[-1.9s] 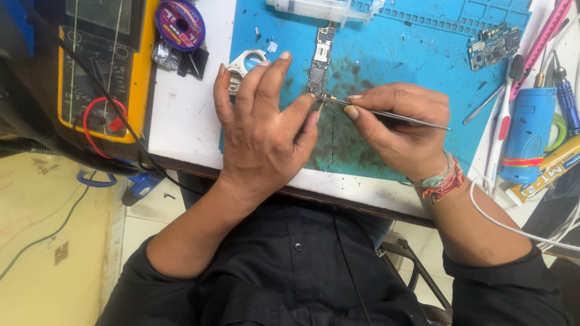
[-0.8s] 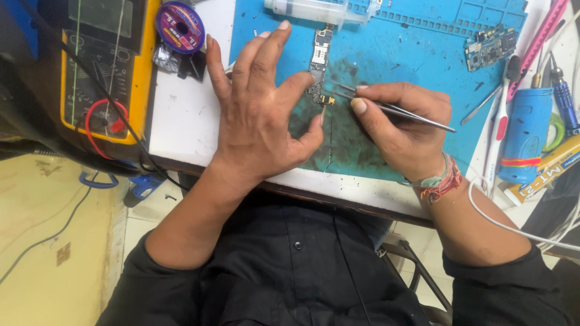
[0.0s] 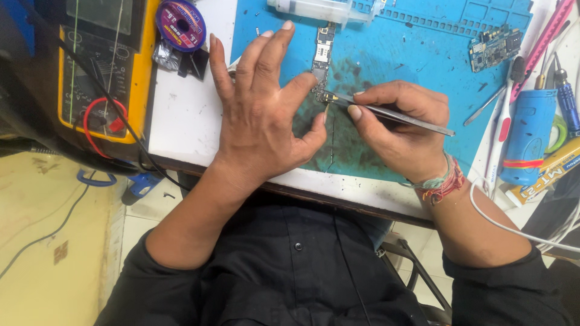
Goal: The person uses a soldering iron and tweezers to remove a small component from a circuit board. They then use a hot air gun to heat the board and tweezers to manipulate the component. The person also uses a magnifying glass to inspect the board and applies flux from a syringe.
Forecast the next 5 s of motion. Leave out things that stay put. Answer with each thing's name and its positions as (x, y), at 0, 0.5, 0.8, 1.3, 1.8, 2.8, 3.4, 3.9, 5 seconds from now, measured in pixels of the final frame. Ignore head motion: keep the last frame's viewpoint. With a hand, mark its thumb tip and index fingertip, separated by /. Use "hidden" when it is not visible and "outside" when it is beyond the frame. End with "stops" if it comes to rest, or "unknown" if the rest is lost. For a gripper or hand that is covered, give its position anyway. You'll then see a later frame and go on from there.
metal tweezers: (393, 115) (392, 114) (392, 114) (392, 114) (393, 114) (393, 114) (400, 103) (429, 129) (386, 182)
black and yellow hot air gun: hidden hidden hidden hidden hidden hidden hidden outside (380, 171)
left hand: (318, 117)/(306, 89) (318, 116)/(306, 90) (318, 116)/(306, 90) (317, 115)/(306, 90) (318, 116)/(305, 90) (316, 116)/(304, 90) (168, 134)/(130, 110) outside (371, 226)/(358, 167)
right hand: (354, 107)/(361, 97) (351, 107)/(359, 95) (352, 108)/(360, 96) (352, 108)/(359, 97) (355, 106)/(361, 97) (355, 105)/(362, 96) (370, 95)/(377, 86) (399, 108)/(394, 90) (360, 179)/(368, 189)

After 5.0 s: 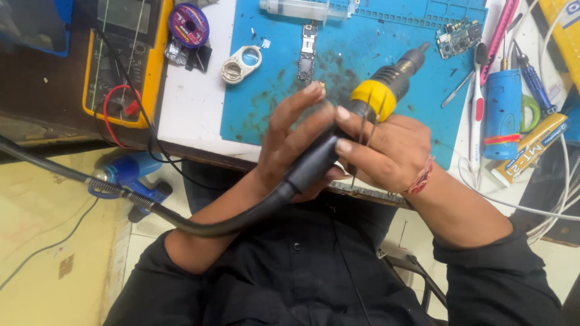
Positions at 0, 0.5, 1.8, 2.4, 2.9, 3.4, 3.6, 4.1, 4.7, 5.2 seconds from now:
metal tweezers: (361, 138) (387, 89) (380, 76) (378, 74) stops
black and yellow hot air gun: (352, 122) (185, 106) (193, 55) stops
left hand: (347, 170)/(328, 109) (194, 71)/(172, 68) (153, 23)/(173, 44) stops
right hand: (340, 143)/(343, 139) (383, 101)/(383, 63) (343, 75)/(347, 68) stops

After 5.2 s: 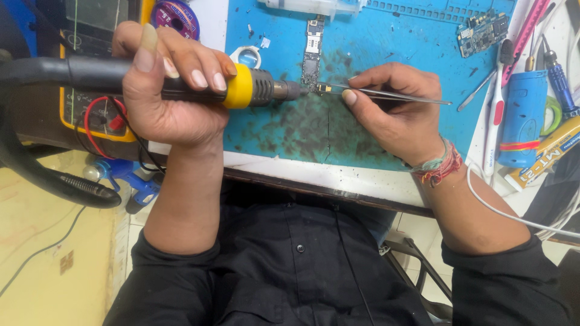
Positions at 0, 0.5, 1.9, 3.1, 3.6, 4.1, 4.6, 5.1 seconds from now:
black and yellow hot air gun: (187, 82) (187, 83) (184, 82) (183, 83) (182, 83) (182, 84) (181, 83) (167, 113)
left hand: (141, 51)/(164, 70) (142, 51)/(165, 70) (135, 52)/(162, 71) (133, 52)/(160, 71) (133, 52)/(159, 71) (130, 52)/(159, 73) (128, 53)/(158, 73) (114, 92)/(145, 108)
right hand: (350, 93)/(355, 85) (349, 93)/(355, 84) (350, 92)/(355, 83) (347, 96)/(353, 87) (347, 96)/(354, 85) (352, 94)/(357, 85) (349, 94)/(356, 85) (363, 83)/(369, 76)

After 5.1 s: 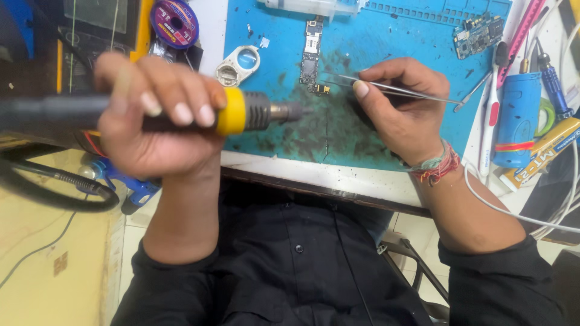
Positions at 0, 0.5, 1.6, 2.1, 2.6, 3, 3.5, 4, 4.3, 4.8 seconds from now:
metal tweezers: (391, 90) (401, 88) (398, 84) (427, 71) (419, 64) (419, 73) (416, 77) (414, 77) (415, 76) (407, 81)
black and yellow hot air gun: (168, 111) hidden outside outside stops
left hand: (116, 90)/(146, 107) outside outside/(30, 95) (161, 108)/(182, 109) (267, 105)/(261, 103) (272, 106)/(266, 104) (272, 108)/(266, 108) stops
right hand: (361, 84)/(367, 77) (371, 82)/(375, 77) (375, 80)/(379, 74) (398, 60)/(402, 49) (390, 70)/(397, 55) (386, 65)/(395, 64) (381, 65)/(393, 61) (383, 68)/(390, 66) (384, 67)/(391, 61) (374, 73)/(381, 71)

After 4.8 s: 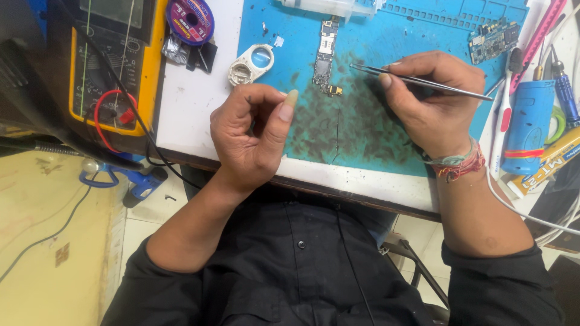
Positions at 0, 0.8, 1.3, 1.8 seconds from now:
left hand: (288, 104)/(282, 105) (316, 88)/(308, 73) (366, 126)/(344, 67) (365, 124)/(341, 69)

